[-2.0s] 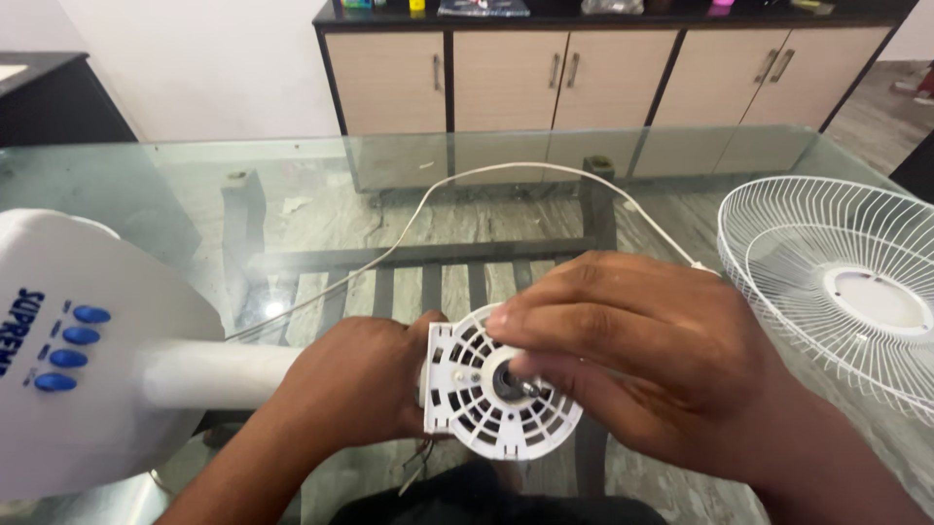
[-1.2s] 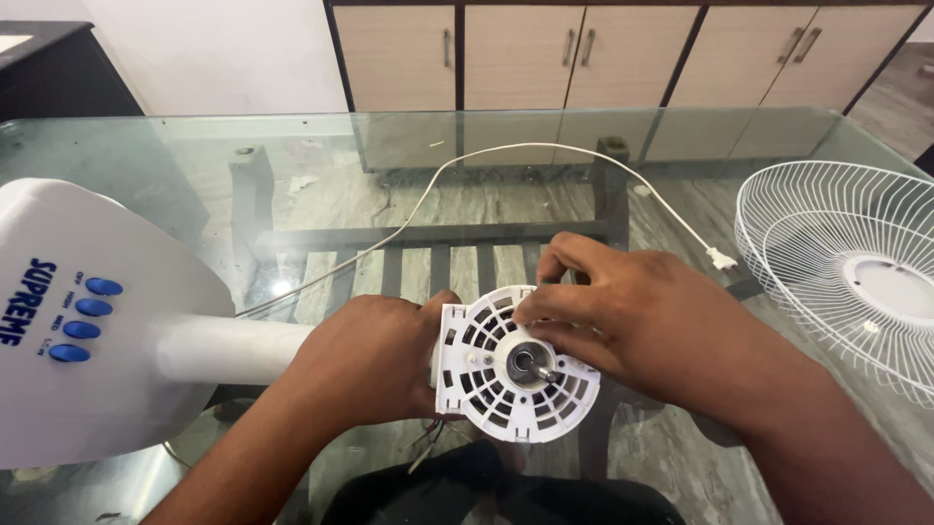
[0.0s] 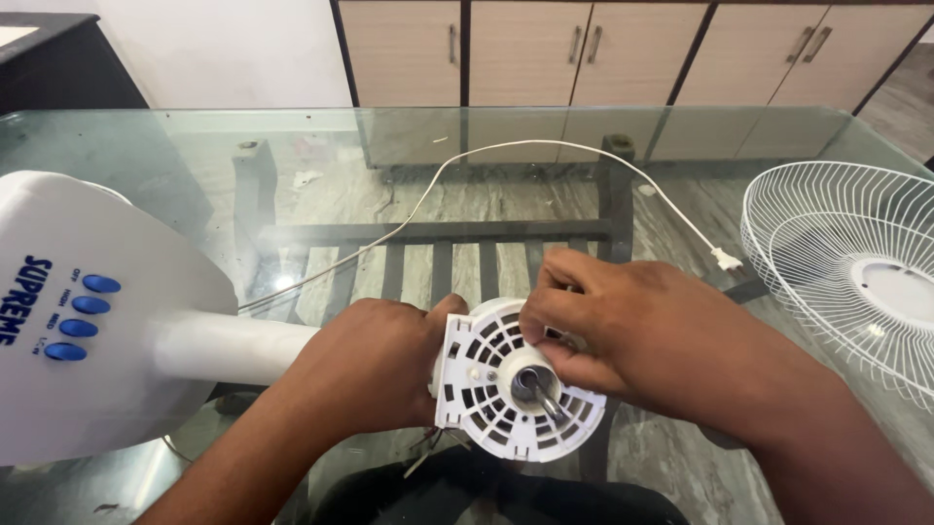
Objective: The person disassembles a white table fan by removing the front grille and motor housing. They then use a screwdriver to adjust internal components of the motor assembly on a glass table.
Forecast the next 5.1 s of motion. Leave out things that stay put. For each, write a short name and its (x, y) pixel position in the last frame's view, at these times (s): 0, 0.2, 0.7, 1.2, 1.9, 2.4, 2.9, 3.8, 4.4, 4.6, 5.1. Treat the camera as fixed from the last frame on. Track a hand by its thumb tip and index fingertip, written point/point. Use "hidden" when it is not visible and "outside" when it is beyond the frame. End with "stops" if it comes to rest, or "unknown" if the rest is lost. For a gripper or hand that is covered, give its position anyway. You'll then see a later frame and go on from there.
green-handled screwdriver: hidden hidden (553, 288) (546, 282) (547, 288) (623, 248) (565, 290) (557, 299) (552, 306) (554, 311) (550, 318)
right hand: (546, 358)/(550, 331) (548, 368)/(550, 334) (558, 374)/(539, 342) (543, 367)/(545, 336) (545, 374)/(557, 348) (608, 278)/(595, 200) (554, 324)/(534, 266) (540, 364)/(506, 323) (519, 345)/(530, 267) (521, 345)/(533, 264) (522, 350)/(523, 275)

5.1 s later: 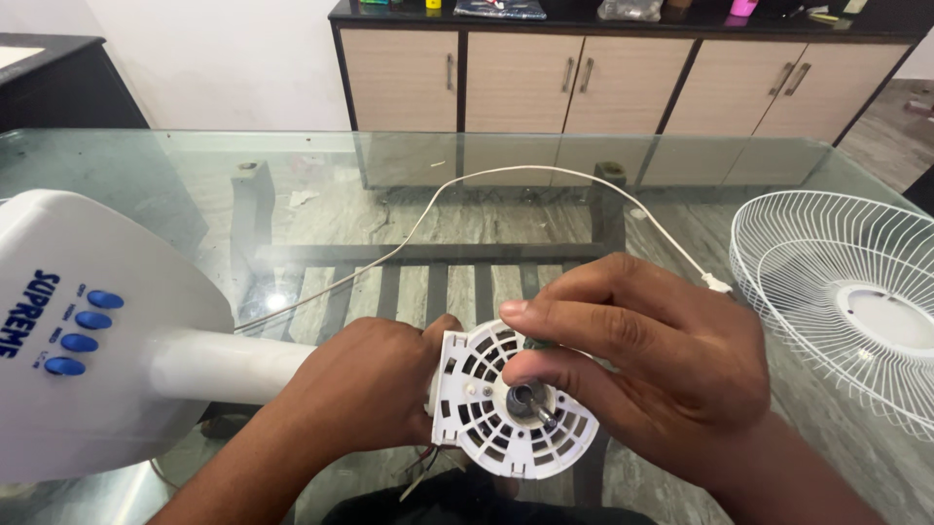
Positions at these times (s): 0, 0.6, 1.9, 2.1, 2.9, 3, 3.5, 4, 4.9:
right hand: (511, 374)/(512, 302) (523, 370)/(506, 345) (520, 386)/(517, 335) (539, 374)/(513, 344) (535, 379)/(501, 339) (535, 380)/(496, 344) (536, 392)/(494, 343) (529, 388)/(489, 338) (540, 394)/(536, 364)

